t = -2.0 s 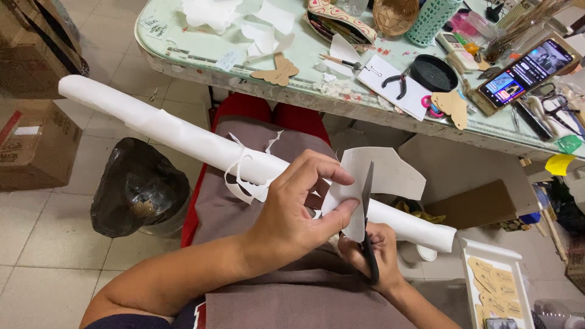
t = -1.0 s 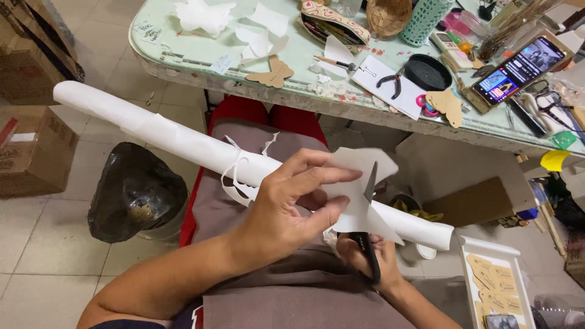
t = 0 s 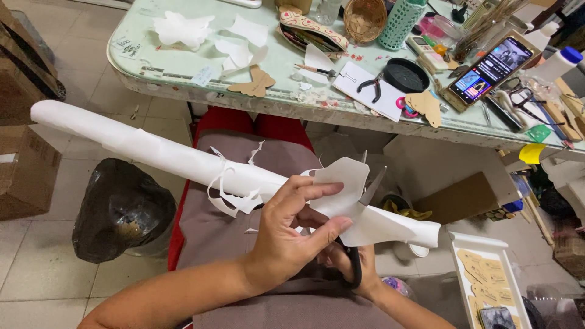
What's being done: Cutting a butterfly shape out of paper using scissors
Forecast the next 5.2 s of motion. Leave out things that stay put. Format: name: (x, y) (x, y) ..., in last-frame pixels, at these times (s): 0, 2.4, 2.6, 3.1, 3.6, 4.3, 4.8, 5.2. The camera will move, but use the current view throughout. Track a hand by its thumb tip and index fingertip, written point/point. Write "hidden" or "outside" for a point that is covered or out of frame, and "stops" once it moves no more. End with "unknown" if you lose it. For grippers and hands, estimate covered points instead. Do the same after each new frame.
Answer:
black-handled scissors: (356, 230) hidden (368, 214) (367, 213) (368, 213) (368, 214) (363, 216) (357, 217)
folded white paper cutout: (348, 203) (359, 212) (357, 212) (353, 209) (348, 204) (336, 188) (322, 175) (316, 164)
left hand: (346, 224)/(338, 190) (353, 235)/(354, 197) (350, 231)/(354, 196) (342, 228)/(351, 193) (336, 219)/(348, 186) (315, 198)/(328, 171) (297, 183)/(313, 158) (285, 177)/(302, 156)

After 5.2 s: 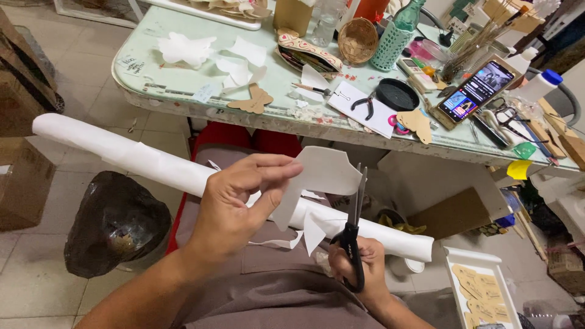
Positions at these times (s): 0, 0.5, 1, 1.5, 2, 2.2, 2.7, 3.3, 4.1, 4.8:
black-handled scissors: (352, 228) (347, 228) (353, 228) (340, 234) (327, 239) (325, 240) (321, 247) (322, 251) (338, 244) (337, 242)
folded white paper cutout: (313, 177) (316, 179) (325, 187) (307, 186) (288, 191) (282, 194) (274, 201) (271, 205) (317, 211) (315, 210)
left hand: (283, 189)/(299, 169) (308, 187)/(305, 167) (316, 197)/(313, 176) (301, 188)/(302, 169) (280, 189)/(288, 171) (272, 191)/(285, 175) (265, 191)/(276, 180) (263, 194)/(275, 186) (309, 204)/(307, 203) (308, 202)/(307, 201)
right hand: (332, 253)/(339, 272) (324, 246)/(330, 273) (329, 246)/(332, 270) (321, 257)/(330, 277) (311, 264)/(324, 283) (310, 264)/(331, 284) (310, 273)/(331, 285) (316, 277)/(337, 283) (321, 265)/(330, 268) (325, 267)/(334, 270)

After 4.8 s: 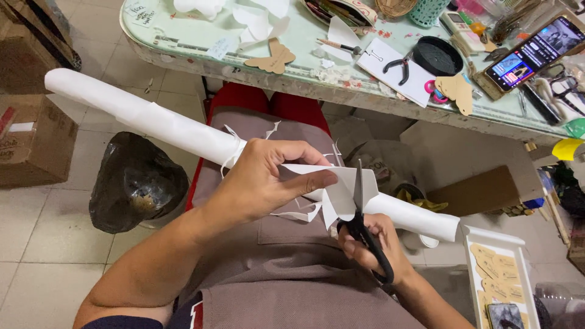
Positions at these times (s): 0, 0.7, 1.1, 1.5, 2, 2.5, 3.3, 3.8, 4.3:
black-handled scissors: (359, 220) (381, 209) (382, 208) (377, 210) (372, 211) (369, 217) (364, 221) (363, 222) (376, 220)
folded white paper cutout: (341, 187) (368, 182) (372, 186) (367, 185) (358, 182) (344, 187) (337, 191) (337, 193) (369, 196)
left hand: (334, 177)/(332, 176) (355, 190)/(351, 196) (361, 198)/(357, 202) (354, 190)/(349, 198) (345, 180)/(338, 188) (333, 183)/(326, 191) (335, 174)/(309, 205) (335, 178)/(313, 201) (360, 190)/(342, 216)
right hand: (345, 245)/(354, 249) (357, 232)/(361, 241) (357, 228)/(358, 239) (355, 228)/(355, 245) (349, 230)/(356, 251) (347, 237)/(366, 251) (349, 242)/(364, 252) (350, 242)/(360, 252) (356, 241)/(354, 235)

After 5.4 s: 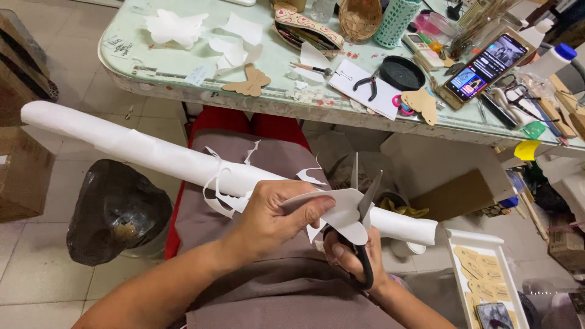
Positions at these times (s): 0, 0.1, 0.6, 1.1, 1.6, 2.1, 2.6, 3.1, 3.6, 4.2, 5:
black-handled scissors: (355, 228) (353, 229) (350, 227) (342, 233) (338, 237) (338, 237) (352, 227) (356, 228) (355, 227) (353, 226) (348, 225)
folded white paper cutout: (339, 210) (338, 210) (322, 213) (306, 217) (292, 223) (292, 224) (329, 214) (351, 216) (349, 216) (342, 214) (320, 211)
left hand: (331, 203)/(316, 227) (330, 203)/(314, 226) (319, 204)/(301, 222) (305, 209)/(287, 226) (297, 217)/(291, 221) (294, 217)/(296, 220) (326, 206)/(307, 229) (342, 211)/(329, 235) (343, 211)/(327, 235) (336, 208)/(319, 231) (316, 217)/(312, 215)
right hand: (332, 245)/(334, 257) (333, 247)/(336, 258) (329, 248)/(350, 259) (331, 256)/(355, 257) (337, 258)/(353, 262) (342, 260)/(361, 255) (329, 254)/(331, 256) (331, 247)/(328, 241) (334, 248)/(328, 236) (332, 241)/(331, 243) (334, 250)/(353, 257)

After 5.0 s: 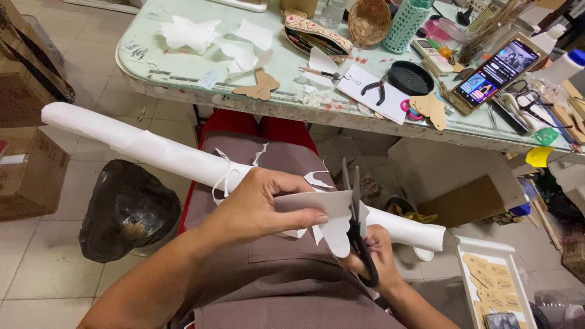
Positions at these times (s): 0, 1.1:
folded white paper cutout: (329, 213) (321, 198)
left hand: (325, 218)/(320, 216) (336, 201)/(339, 193)
right hand: (341, 253)/(360, 260) (333, 246)/(335, 255)

